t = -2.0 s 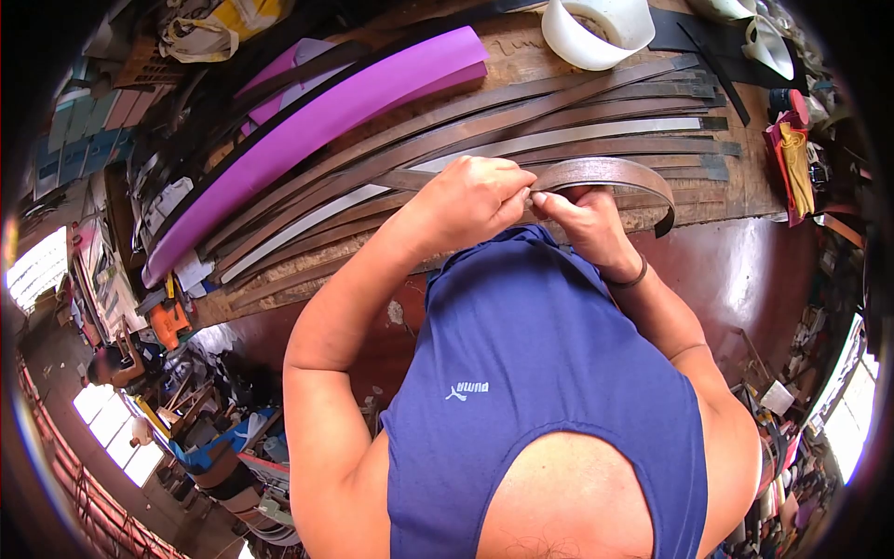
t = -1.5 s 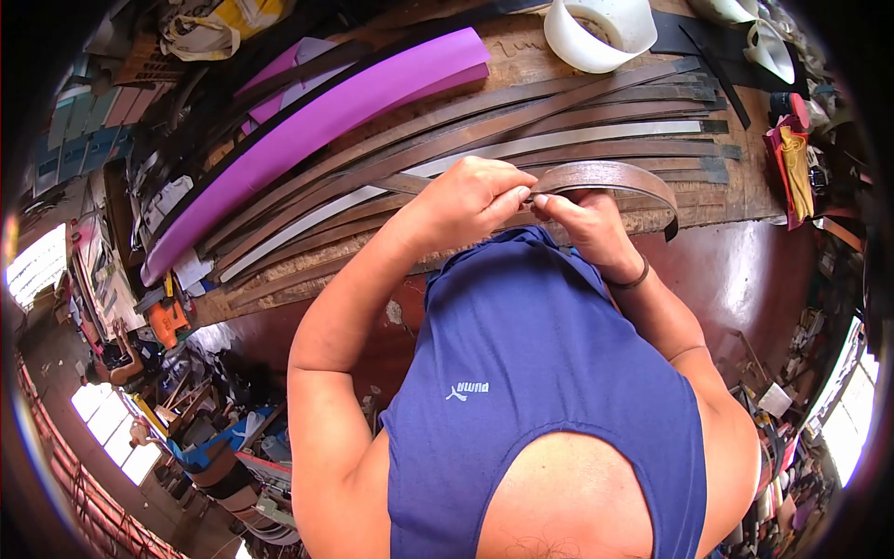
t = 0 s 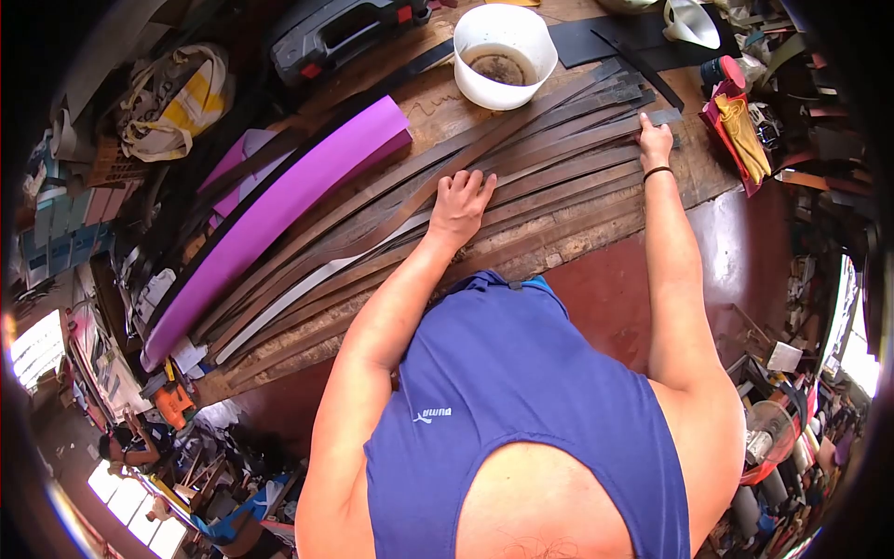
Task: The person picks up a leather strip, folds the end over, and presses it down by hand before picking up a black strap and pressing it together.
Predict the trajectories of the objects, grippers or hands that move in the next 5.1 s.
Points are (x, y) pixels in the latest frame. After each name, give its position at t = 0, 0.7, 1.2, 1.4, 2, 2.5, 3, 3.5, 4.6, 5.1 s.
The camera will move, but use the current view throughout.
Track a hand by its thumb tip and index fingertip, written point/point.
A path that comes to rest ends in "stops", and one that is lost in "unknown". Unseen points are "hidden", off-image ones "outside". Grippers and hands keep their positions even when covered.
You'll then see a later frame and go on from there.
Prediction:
brown leather strip with a glossy face: (492, 172) (406, 201) stops
long brown leather strip: (433, 180) (433, 180) (411, 201) (432, 201) (376, 225) (392, 177) stops
black strap: hidden hidden hidden hidden hidden hidden hidden (160, 272) (116, 269) (154, 316)
left hand: (476, 201)/(497, 178) (426, 219)/(417, 193) (359, 250)/(350, 230) (307, 277)/(303, 259) (197, 362)/(191, 356) (197, 365)/(179, 358) (243, 330)/(231, 335) (172, 285)/(164, 284) (113, 286)/(100, 279) (133, 372)/(122, 364)
right hand: (640, 111)/(643, 117) (520, 184)/(516, 162) (506, 147)/(487, 134) (636, 127)/(625, 107) (618, 120)/(612, 104) (608, 133)/(598, 101) (429, 283)/(408, 253) (324, 301)/(307, 275) (145, 242)/(123, 231) (402, 74)/(389, 50)

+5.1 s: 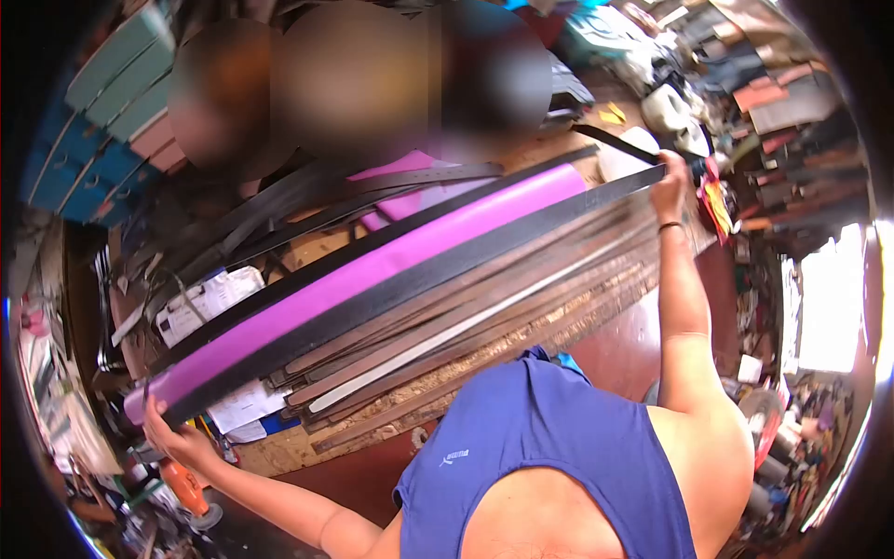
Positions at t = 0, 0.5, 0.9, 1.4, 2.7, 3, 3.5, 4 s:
black strap: (419, 279) (607, 345) (628, 293) (455, 270) (455, 270) (511, 353) (444, 386) (410, 438)
worn brown leather strip: hidden hidden (455, 310) (455, 310) (455, 310) (455, 310) (422, 419) (421, 429)
left hand: (167, 414)/(148, 393) (263, 423)/(248, 408) (309, 426)/(289, 411) (490, 365)/(460, 362) (426, 405)/(396, 416) (372, 434)/(341, 443) (345, 450)/(323, 456) (320, 451)/(320, 463)
right hand: (660, 165)/(660, 152) (735, 273)/(740, 260) (720, 238)/(723, 224) (651, 275)/(655, 258) (586, 328)/(583, 314) (454, 396)/(436, 387) (369, 408)/(347, 399) (359, 442)/(353, 436)

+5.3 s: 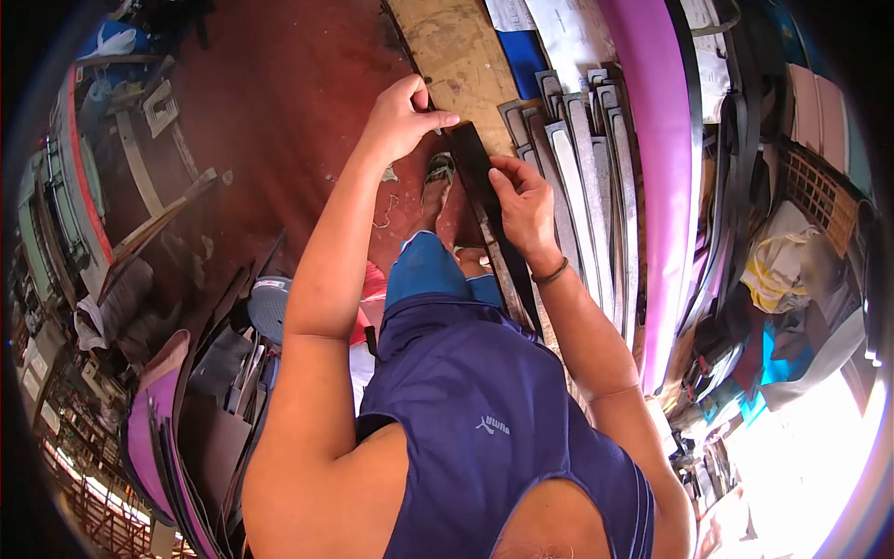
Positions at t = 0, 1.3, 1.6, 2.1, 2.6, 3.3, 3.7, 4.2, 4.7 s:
black strap: (520, 273) (518, 271) (522, 273) (521, 277) (522, 276) (512, 263) (509, 256) (531, 290) (534, 303)
worn brown leather strip: (503, 277) (502, 276) (505, 277) (504, 281) (506, 281) (500, 270) (496, 258) stops
left hand: (454, 119)/(414, 108) (454, 119)/(414, 108) (454, 119)/(414, 108) (462, 131)/(421, 109) (466, 131)/(425, 107) stops
right hand: (492, 172)/(491, 161) (492, 171)/(490, 162) (494, 172)/(491, 162) (492, 171)/(492, 161) (494, 171)/(493, 163) (497, 168)/(498, 165) (499, 168)/(498, 165) (503, 223)/(522, 202) (511, 231)/(516, 211)

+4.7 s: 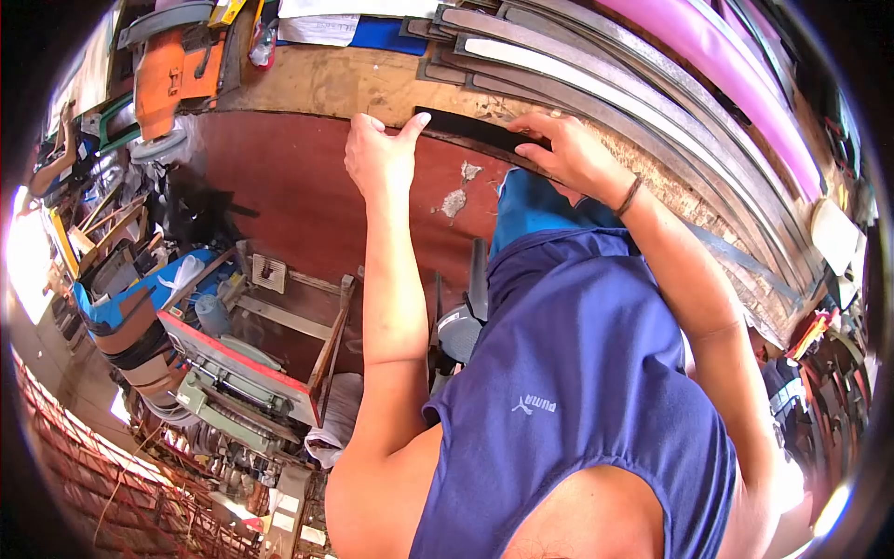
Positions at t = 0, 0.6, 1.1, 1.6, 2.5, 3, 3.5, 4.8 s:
black strap: (608, 189) (620, 195) (580, 167) (578, 165) (575, 164) (569, 156) (570, 156) (558, 152)
left hand: (424, 120)/(378, 130) (473, 144)/(475, 134) (482, 144)/(486, 138) (495, 149)/(503, 144) (530, 162)/(536, 156) (507, 142)/(505, 133) (527, 154)/(534, 145) (512, 150)/(520, 138)
right hand: (523, 148)/(516, 129) (520, 144)/(513, 123) (582, 176)/(571, 145) (588, 164)/(573, 144) (587, 173)/(572, 152) (582, 162)/(568, 144) (581, 160)/(567, 141) (571, 155)/(572, 143)

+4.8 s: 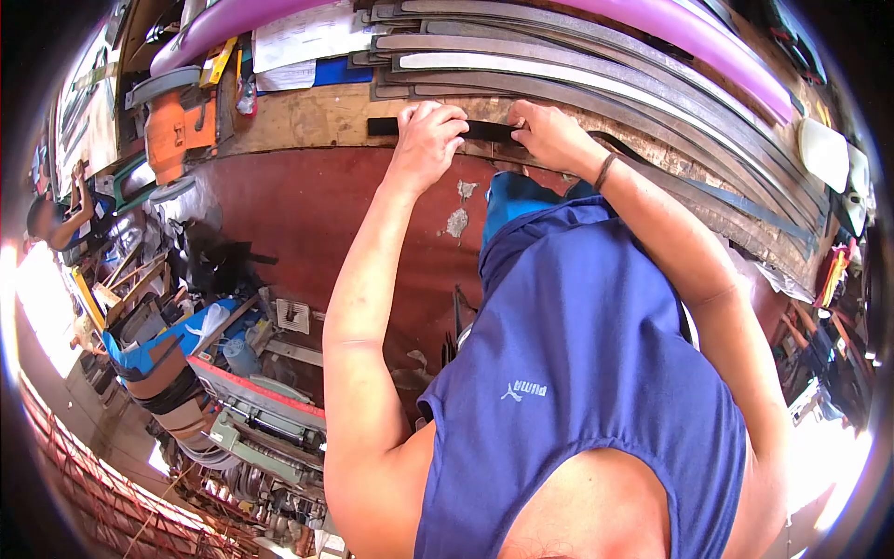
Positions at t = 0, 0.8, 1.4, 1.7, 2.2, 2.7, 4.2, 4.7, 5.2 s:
black strap: (503, 133) (539, 142) (565, 145) (569, 147) (568, 146) (577, 149) (621, 163) (624, 163) (635, 168)
left hand: (461, 141)/(465, 129) (485, 143)/(487, 133) (499, 147)/(498, 137) (515, 148)/(517, 140) (536, 153)/(537, 141) (561, 154)/(564, 147) (592, 166)/(593, 159) (602, 169)/(604, 161) (625, 176)/(626, 168)
right hand: (515, 132)/(516, 123) (559, 143)/(551, 117) (591, 148)/(576, 134) (589, 148)/(577, 136) (588, 147)/(577, 136) (591, 151)/(583, 135) (646, 171)/(642, 160) (645, 169)/(642, 160) (642, 165)/(639, 157)

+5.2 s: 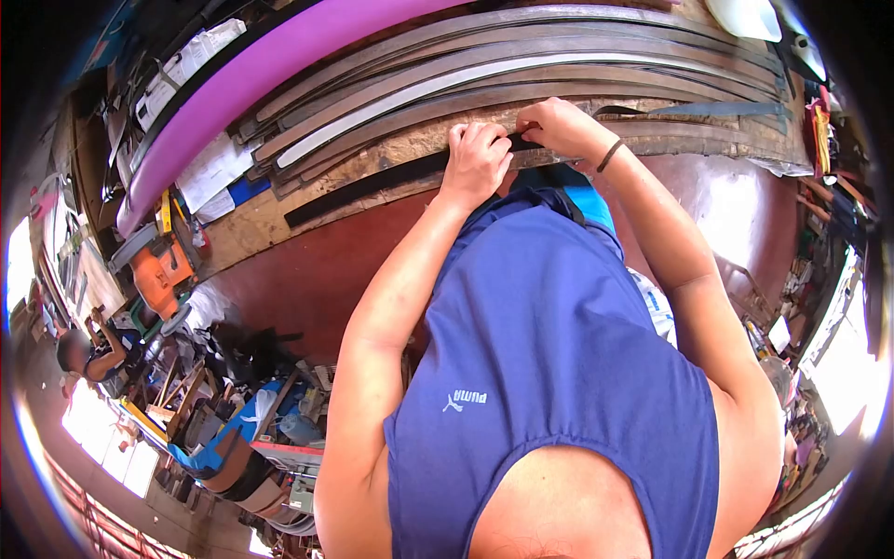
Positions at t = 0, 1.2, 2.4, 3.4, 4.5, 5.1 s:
black strap: (520, 141) (574, 134) (486, 145) (544, 133) stops
left hand: (511, 156)/(508, 148) (543, 149)/(542, 143) (450, 171)/(439, 156) (520, 150)/(519, 142) (525, 149)/(525, 140) (533, 148)/(532, 140)
right hand: (526, 135)/(521, 128) (603, 132)/(595, 121) (514, 139)/(507, 129) (568, 129)/(561, 121) stops

